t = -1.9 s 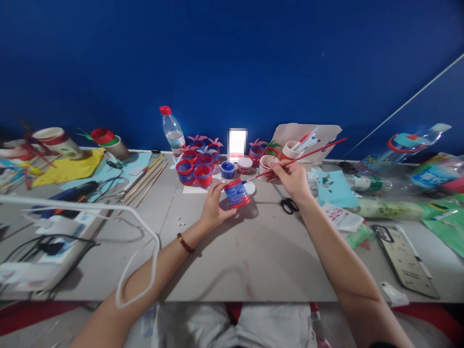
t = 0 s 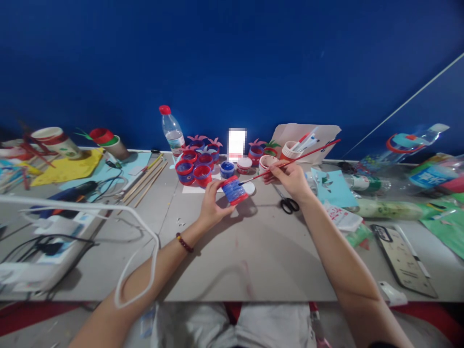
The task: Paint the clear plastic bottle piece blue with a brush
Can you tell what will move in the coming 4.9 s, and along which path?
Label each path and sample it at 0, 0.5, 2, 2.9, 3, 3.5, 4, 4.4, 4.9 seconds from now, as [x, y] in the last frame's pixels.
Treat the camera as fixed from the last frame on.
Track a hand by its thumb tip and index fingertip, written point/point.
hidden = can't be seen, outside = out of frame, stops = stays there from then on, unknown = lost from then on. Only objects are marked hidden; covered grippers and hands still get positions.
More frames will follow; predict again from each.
long red paintbrush: [287, 163] [283, 167] [277, 170] [273, 173] [273, 173] [276, 170] [280, 168] [291, 164] [290, 166]
right hand: [269, 167]/[268, 172] [263, 175]/[261, 179] [264, 169]/[261, 178] [263, 173]/[260, 177] [264, 173]/[261, 177] [265, 173]/[263, 176] [267, 172]/[265, 176] [275, 167]/[275, 171] [266, 175]/[265, 180]

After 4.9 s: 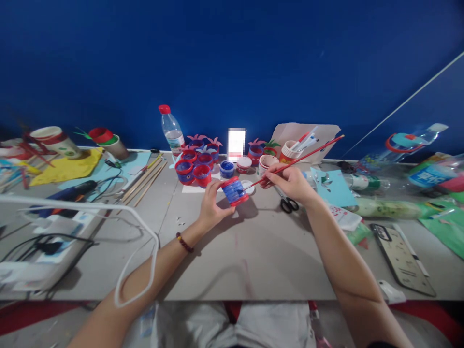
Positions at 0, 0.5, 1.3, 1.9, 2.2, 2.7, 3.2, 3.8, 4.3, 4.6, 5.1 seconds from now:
long red paintbrush: [289, 165] [289, 166] [295, 163] [290, 165] [288, 166] [278, 172] [286, 166] [284, 168] [292, 163] [288, 168] [289, 166]
right hand: [266, 174]/[265, 179] [266, 175]/[265, 180] [270, 172]/[270, 176] [266, 173]/[266, 178] [266, 172]/[265, 176] [251, 179]/[252, 185] [264, 171]/[264, 175] [261, 175]/[261, 180] [267, 170]/[267, 175] [262, 175]/[263, 180] [262, 175]/[264, 182]

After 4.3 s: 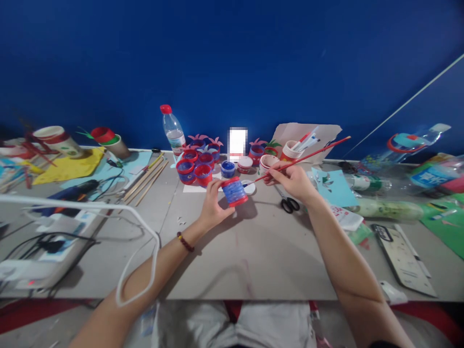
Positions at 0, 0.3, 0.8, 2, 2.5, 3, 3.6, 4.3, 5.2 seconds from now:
long red paintbrush: [294, 162] [289, 168] [291, 166] [249, 142] [246, 144] [245, 146] [250, 142] stops
left hand: [232, 205]/[226, 182] [233, 205]/[227, 182] [233, 203]/[225, 182] [230, 193]/[234, 186] [232, 196]/[235, 188] [234, 198]/[236, 189] [234, 200]/[235, 190] [236, 202]/[236, 191] [237, 205]/[233, 188]
right hand: [268, 170]/[268, 175] [264, 175]/[264, 180] [263, 175]/[265, 182] [235, 152]/[233, 156] [232, 154]/[231, 158] [233, 155]/[230, 159] [236, 154]/[233, 158] stops

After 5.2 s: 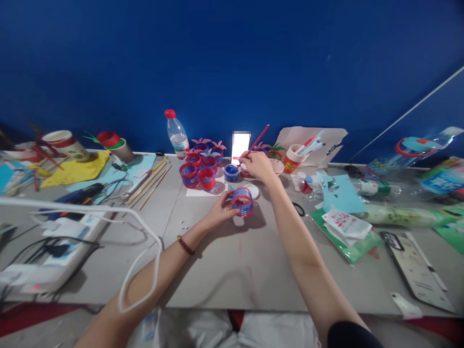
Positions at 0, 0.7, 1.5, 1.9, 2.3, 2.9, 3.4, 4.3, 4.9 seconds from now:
red and blue plastic bottle piece: [242, 202] [244, 201] [252, 211] [246, 205] [238, 198] stops
long red paintbrush: [252, 147] [302, 160] [282, 219] [289, 217] [334, 198] [306, 165] [290, 171] [296, 170] [303, 166]
left hand: [241, 210]/[236, 192] [245, 217]/[235, 191] [249, 233]/[245, 196] [246, 222]/[242, 193] [242, 211]/[233, 185] [239, 209]/[230, 185] stops
right hand: [242, 159]/[238, 163] [283, 148]/[272, 154] [258, 228]/[266, 190] [264, 218]/[269, 190] [304, 184]/[293, 177] [268, 172]/[267, 176] [257, 178]/[257, 183] [262, 177]/[260, 181] [266, 172]/[266, 179]

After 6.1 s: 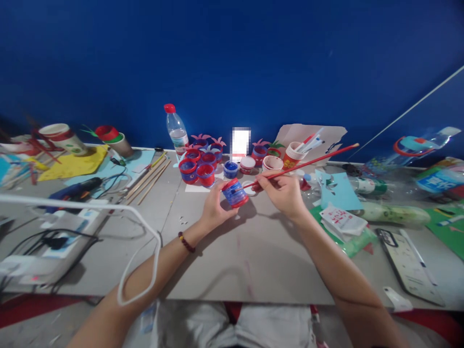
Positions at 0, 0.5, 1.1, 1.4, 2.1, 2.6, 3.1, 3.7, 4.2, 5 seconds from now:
long red paintbrush: [294, 169] [298, 164] [294, 167] [299, 163] [298, 167] [299, 164] [289, 171] [296, 173] [293, 187] [296, 175]
right hand: [258, 176]/[257, 180] [261, 171]/[260, 179] [258, 175]/[258, 182] [261, 171]/[261, 179] [258, 175]/[257, 180] [261, 171]/[261, 178] [252, 179]/[252, 184] [259, 177]/[256, 182] [253, 188]/[246, 192] [257, 180]/[252, 186]

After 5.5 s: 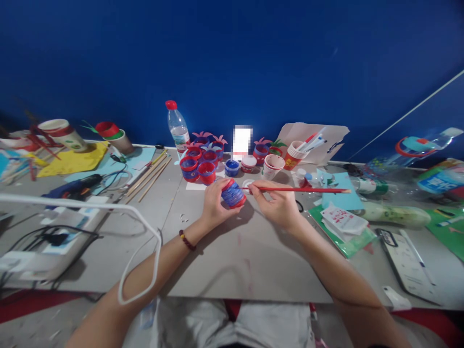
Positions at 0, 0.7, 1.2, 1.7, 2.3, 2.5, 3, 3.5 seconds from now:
long red paintbrush: [291, 189] [294, 181] [299, 174] [296, 184] [291, 188] [290, 183] [293, 174] [298, 183]
right hand: [252, 189]/[246, 191] [253, 187]/[247, 193] [262, 177]/[258, 184] [257, 185]/[252, 192] [249, 194]/[244, 202] [252, 189]/[246, 196] [260, 178]/[257, 186] [258, 184]/[254, 193]

